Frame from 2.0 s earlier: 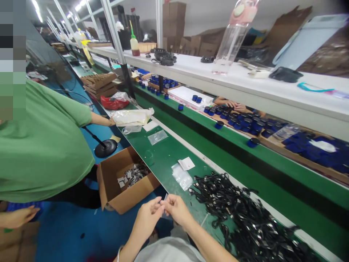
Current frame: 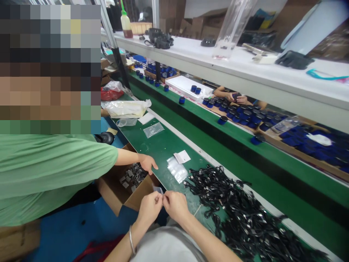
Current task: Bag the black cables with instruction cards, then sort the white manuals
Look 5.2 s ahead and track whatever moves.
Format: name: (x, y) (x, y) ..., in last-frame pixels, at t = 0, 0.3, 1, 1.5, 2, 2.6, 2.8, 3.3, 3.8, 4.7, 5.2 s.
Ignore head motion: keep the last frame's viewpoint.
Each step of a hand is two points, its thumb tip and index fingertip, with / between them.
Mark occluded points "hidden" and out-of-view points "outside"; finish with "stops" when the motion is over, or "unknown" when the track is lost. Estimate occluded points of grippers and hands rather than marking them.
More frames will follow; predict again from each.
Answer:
small clear zip bag: (159, 192) (153, 188) (154, 199) (157, 196) (157, 197) (148, 166) (146, 167) (158, 166) (166, 168) (172, 187) (171, 183)
white instruction card: (183, 156) (183, 156) (180, 156) (181, 156) (187, 149) (157, 183) (159, 183) (167, 177) (174, 181) (172, 188) (170, 185)
left hand: (164, 196)/(162, 203) (157, 190)/(155, 196) (153, 201)/(154, 206) (156, 197)/(156, 203) (156, 197)/(156, 202) (148, 167)/(148, 168) (147, 166)/(147, 167) (158, 168)/(158, 172) (165, 172)/(166, 175) (173, 187)/(174, 193) (171, 182)/(169, 186)
right hand: (167, 197)/(165, 201) (172, 174)/(175, 168) (177, 154)/(178, 154) (178, 154)/(179, 155) (186, 146)/(186, 147) (158, 180)/(158, 187) (157, 191)/(167, 173) (170, 179)/(168, 181) (178, 183)/(175, 186) (181, 179)/(184, 181) (196, 161)/(195, 160)

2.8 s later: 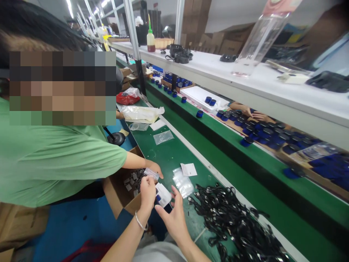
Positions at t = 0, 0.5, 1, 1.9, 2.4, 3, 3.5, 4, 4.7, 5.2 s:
small clear zip bag: (152, 175) (164, 176) (171, 181) (176, 202) (175, 197) (177, 194) (176, 191) (176, 195) (179, 208) (170, 206)
white instruction card: (162, 195) (171, 190) (179, 196) (178, 204) (175, 199) hidden hidden hidden (179, 210) (169, 211)
bundled black cable: hidden hidden hidden hidden (208, 179) (182, 197) (182, 193) (180, 198) (176, 208) (170, 209)
left hand: (153, 174)/(153, 175) (163, 178)/(163, 183) (171, 184)/(171, 188) (177, 203)/(178, 209) (175, 196)/(172, 199) (180, 194)/(179, 199) (178, 192)/(177, 196) (178, 202)/(181, 194) (181, 215)/(181, 204) (171, 199)/(170, 200)
right hand: (160, 204)/(172, 186) (175, 193)/(172, 196) (183, 200)/(179, 202) (186, 195)/(189, 198) (205, 178)/(203, 176) (186, 208)/(179, 205) (189, 196)/(186, 195) (184, 202)/(183, 208) (178, 206)/(182, 211) (176, 199)/(176, 201)

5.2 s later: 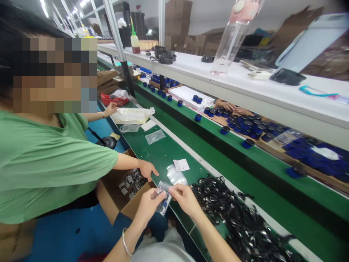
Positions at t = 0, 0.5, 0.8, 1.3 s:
small clear zip bag: (164, 199) (166, 198) (162, 192) (162, 191)
white instruction card: (162, 203) (166, 202) (162, 196) (161, 194)
bundled black cable: (164, 202) (166, 199) (163, 194) (162, 192)
left hand: (165, 192)/(164, 194) (160, 184)/(160, 187) (157, 181)/(156, 185) (159, 179)/(158, 183)
right hand: (169, 191)/(169, 194) (168, 182)/(170, 186) (165, 179)/(166, 183) (162, 177)/(163, 181)

